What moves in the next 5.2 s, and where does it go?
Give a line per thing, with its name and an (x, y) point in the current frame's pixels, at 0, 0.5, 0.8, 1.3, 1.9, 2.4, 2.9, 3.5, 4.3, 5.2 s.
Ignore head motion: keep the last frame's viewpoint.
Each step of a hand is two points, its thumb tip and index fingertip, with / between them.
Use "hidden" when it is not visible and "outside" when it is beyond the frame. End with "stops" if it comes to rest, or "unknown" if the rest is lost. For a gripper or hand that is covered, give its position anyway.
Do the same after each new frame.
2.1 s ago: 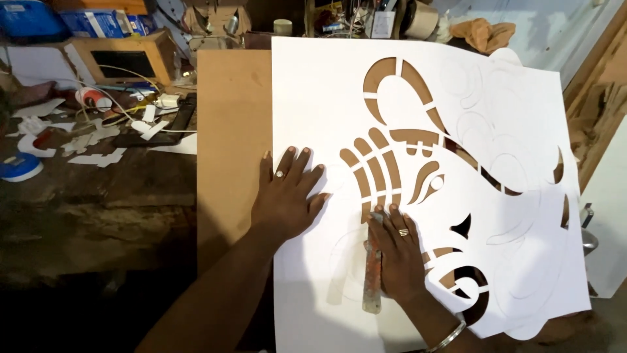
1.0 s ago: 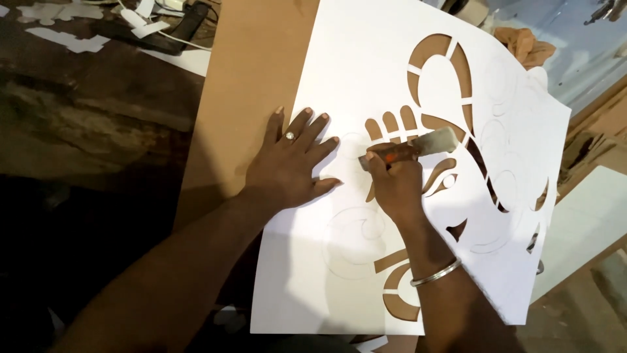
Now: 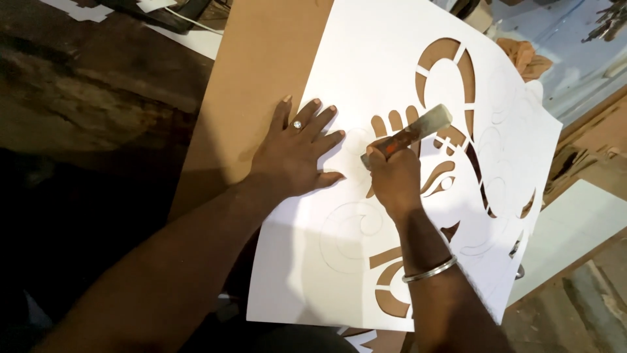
flat metal cutting knife with red tape: (407, 136) (406, 143) (432, 137) (420, 126) (413, 114) (416, 117) (418, 121) (420, 130) (421, 142) (432, 150)
right hand: (370, 150)/(368, 154) (369, 155)/(366, 157) (392, 143)/(387, 145) (384, 134)/(382, 132) (380, 131)/(381, 132) (380, 134)/(382, 140) (383, 139)/(382, 142) (384, 146)/(384, 148) (387, 160)/(383, 163) (390, 161)/(386, 171)

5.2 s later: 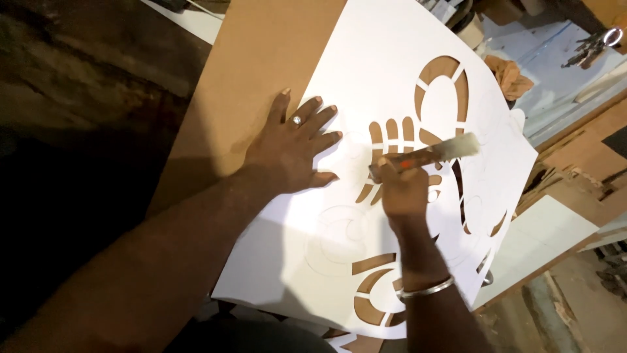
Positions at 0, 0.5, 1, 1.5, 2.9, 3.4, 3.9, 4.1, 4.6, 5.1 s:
white paper stencil sheet: (433, 195) (433, 195) (433, 195) (433, 195) (453, 198) (444, 198) (439, 198) (452, 193) (523, 139) (435, 114)
flat metal cutting knife with red tape: (423, 157) (398, 153) (385, 142) (386, 146) hidden outside outside hidden hidden hidden
left hand: (332, 177)/(335, 130) (334, 178)/(337, 131) (335, 178)/(339, 131) (335, 177)/(338, 132) (336, 172)/(348, 137) (347, 116)/(336, 66) (387, 108)/(374, 108) (403, 121)/(388, 120) (334, 176)/(322, 158) (354, 239)/(361, 257)
right hand: (382, 163)/(376, 173) (364, 163)/(363, 162) (361, 159)/(361, 161) (366, 165)/(371, 169) unknown

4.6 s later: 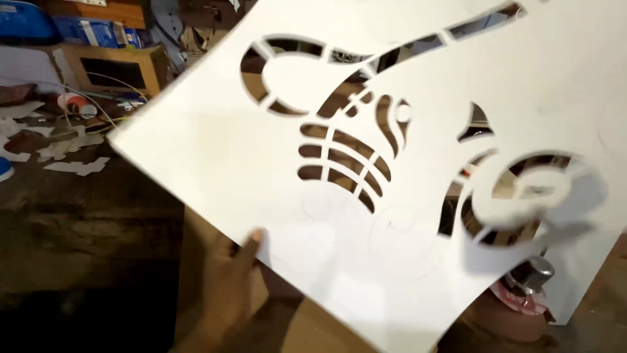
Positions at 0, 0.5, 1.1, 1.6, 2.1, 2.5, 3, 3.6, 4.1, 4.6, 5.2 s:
white paper stencil sheet: (403, 113) (359, 123) (351, 125) (359, 123) stops
flat metal cutting knife with red tape: hidden hidden (463, 280) (464, 275) (555, 311) (500, 247) (405, 203) (404, 201) (401, 201) stops
left hand: (261, 233)/(254, 221) (339, 271)/(364, 283) (333, 272)/(364, 284) (341, 234)/(337, 207) (340, 218)/(332, 183) stops

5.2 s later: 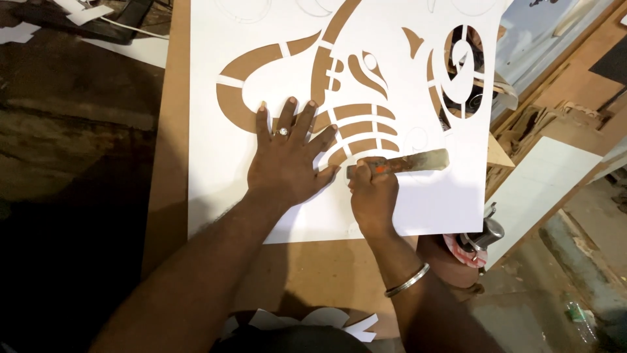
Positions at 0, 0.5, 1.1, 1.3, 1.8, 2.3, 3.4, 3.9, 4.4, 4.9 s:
white paper stencil sheet: (370, 62) (370, 62) (370, 62) (370, 62) (370, 62) (370, 62) (370, 62) (370, 62) (375, 61) (344, 67)
flat metal cutting knife with red tape: (398, 165) (397, 164) (394, 165) (393, 166) (390, 167) (389, 167) (380, 171) (446, 202) (481, 247) (502, 234)
left hand: (335, 169)/(332, 126) (335, 168)/(332, 125) (335, 168)/(332, 125) (336, 168)/(332, 125) (335, 167)/(331, 124) (334, 166)/(330, 123) (335, 166)/(332, 124) (334, 167)/(333, 124) (337, 167)/(337, 127) (346, 180)/(341, 134)
right hand: (361, 165)/(353, 172) (361, 165)/(354, 171) (359, 168)/(355, 175) (359, 169)/(355, 174) (357, 173)/(354, 174) (355, 177)/(353, 177) (364, 188)/(360, 182) (404, 196)/(402, 188) (456, 230)/(443, 224) (453, 228)/(460, 218)

